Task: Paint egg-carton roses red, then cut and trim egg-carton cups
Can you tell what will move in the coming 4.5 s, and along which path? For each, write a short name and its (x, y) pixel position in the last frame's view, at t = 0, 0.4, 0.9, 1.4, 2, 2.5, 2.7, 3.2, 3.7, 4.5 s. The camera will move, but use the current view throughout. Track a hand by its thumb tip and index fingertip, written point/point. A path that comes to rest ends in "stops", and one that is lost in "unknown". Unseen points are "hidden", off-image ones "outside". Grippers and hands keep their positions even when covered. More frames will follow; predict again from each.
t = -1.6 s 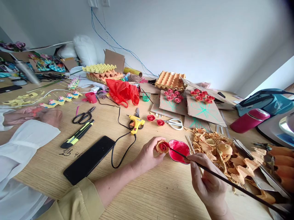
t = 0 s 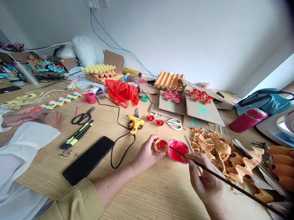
long dark paintbrush: (221, 178) (202, 153) (218, 167) (203, 184) (196, 185) (195, 185) (202, 184) (194, 185) (210, 184) (222, 171)
right hand: (190, 161)/(185, 159) (187, 152)/(185, 154) (193, 156)/(190, 155) (181, 166)/(176, 161) (178, 166)/(172, 162) (177, 166)/(173, 162) (181, 166)/(178, 163) (177, 167)/(173, 163) (183, 163)/(180, 160) (193, 157)/(190, 154)

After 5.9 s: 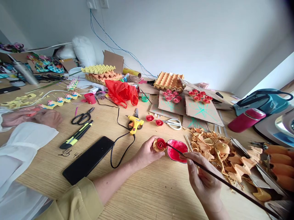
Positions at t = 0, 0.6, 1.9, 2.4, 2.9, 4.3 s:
long dark paintbrush: (218, 177) (215, 181) (213, 181) (204, 154) (197, 151) (204, 184)
left hand: (166, 154)/(163, 143) (166, 154)/(163, 143) (164, 154)/(163, 145) (164, 147)/(161, 138) (165, 150)/(161, 140) (166, 154)/(166, 144)
right hand: (189, 161)/(184, 157) (187, 162)/(182, 159) (186, 160)/(182, 158) (188, 152)/(184, 151) (186, 151)/(184, 154) (180, 166)/(174, 160)

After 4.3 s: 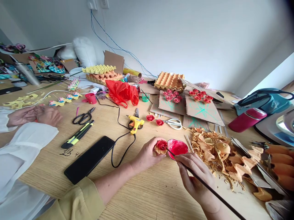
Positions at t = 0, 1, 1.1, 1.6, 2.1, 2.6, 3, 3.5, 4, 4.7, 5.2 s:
egg-carton rose: (161, 147) (160, 145) (159, 145) (158, 142) (160, 145) (160, 144) (159, 142) (159, 143) (161, 145) (160, 145) (159, 142)
long dark paintbrush: (204, 183) (208, 181) (210, 182) (198, 151) (219, 168) (220, 169) (222, 169) (209, 156) (223, 178) (218, 180) (208, 155)
left hand: (167, 153)/(166, 144) (164, 152)/(164, 142) (164, 152)/(164, 142) (164, 150)/(161, 139) (169, 153)/(165, 143) (171, 152)/(164, 143) (168, 151)/(162, 140) (167, 152)/(163, 140) (169, 153)/(165, 143) (171, 153)/(164, 142) (164, 151)/(162, 139)
right hand: (180, 165)/(175, 159) (183, 164)/(178, 159) (184, 164)/(178, 160) (186, 152)/(186, 155) (192, 157)/(189, 153) (191, 158)/(187, 156) (192, 157)/(188, 157) (190, 153)/(188, 155) (191, 161)/(187, 158) (187, 161)/(182, 159) (191, 150)/(187, 149)

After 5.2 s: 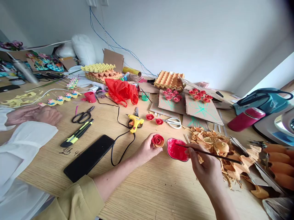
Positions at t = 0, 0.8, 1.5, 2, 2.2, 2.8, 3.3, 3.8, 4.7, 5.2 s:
long dark paintbrush: (207, 153) (213, 178) (199, 182) (201, 181) (210, 180) (211, 180) (215, 178) (195, 152) (201, 182) (201, 154)
left hand: (163, 149)/(161, 137) (166, 153)/(163, 142) (166, 154)/(165, 143) (166, 154)/(165, 143) (166, 155)/(165, 143) (168, 152)/(162, 141) (168, 152)/(162, 141) (163, 148)/(160, 139) (165, 152)/(163, 142) (164, 150)/(160, 138)
right hand: (190, 149)/(186, 148) (186, 162)/(182, 157) (179, 165)/(173, 159) (180, 164)/(175, 160) (186, 162)/(181, 159) (185, 162)/(180, 160) (188, 161)/(184, 158) (184, 151)/(182, 154) (179, 164)/(174, 160) (185, 151)/(183, 153)

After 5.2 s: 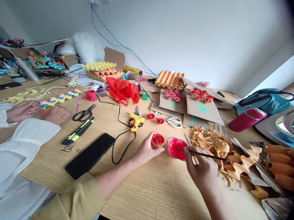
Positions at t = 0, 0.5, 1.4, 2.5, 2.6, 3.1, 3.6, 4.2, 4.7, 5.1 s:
egg-carton rose: (158, 140) (160, 142) (161, 143) stops
long dark paintbrush: (202, 154) (221, 173) (214, 177) (210, 173) (214, 175) (208, 174) (211, 172) (212, 173) (211, 175) (206, 173)
left hand: (164, 149)/(161, 137) (167, 150)/(164, 140) (166, 152)/(165, 141) (167, 154)/(165, 142) (168, 154)/(165, 141) (168, 154)/(166, 142) (169, 154)/(164, 141) (168, 153)/(162, 140) (165, 153)/(161, 141) (164, 152)/(162, 141)
right hand: (186, 150)/(184, 152) (191, 158)/(188, 155) (183, 160)/(179, 158) (180, 160)/(177, 158) (182, 161)/(178, 159) (181, 159)/(177, 157) (182, 159)/(179, 158) (185, 160)/(180, 158) (183, 160)/(178, 159) (181, 161)/(177, 159)

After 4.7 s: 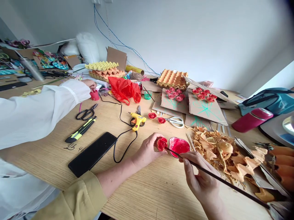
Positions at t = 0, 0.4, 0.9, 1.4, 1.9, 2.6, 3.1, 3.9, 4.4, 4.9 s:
long dark paintbrush: (214, 176) (209, 174) (210, 173) (206, 151) (221, 168) (225, 175) (202, 152) (223, 174) (218, 179) (213, 180)
left hand: (166, 152)/(163, 140) (166, 152)/(163, 140) (166, 152)/(163, 140) (171, 153)/(166, 140) (173, 155)/(167, 142) (174, 155)/(168, 143) (168, 150)/(165, 139) (174, 155)/(167, 142) (174, 153)/(167, 142) (172, 155)/(168, 143)
right hand: (185, 160)/(180, 158) (183, 161)/(179, 159) (186, 160)/(181, 158) (189, 151)/(189, 154) (194, 156)/(189, 156) (193, 158)/(188, 156) (188, 148)/(186, 149) (193, 157)/(189, 153) (190, 159)/(185, 155) (188, 160)/(182, 156)

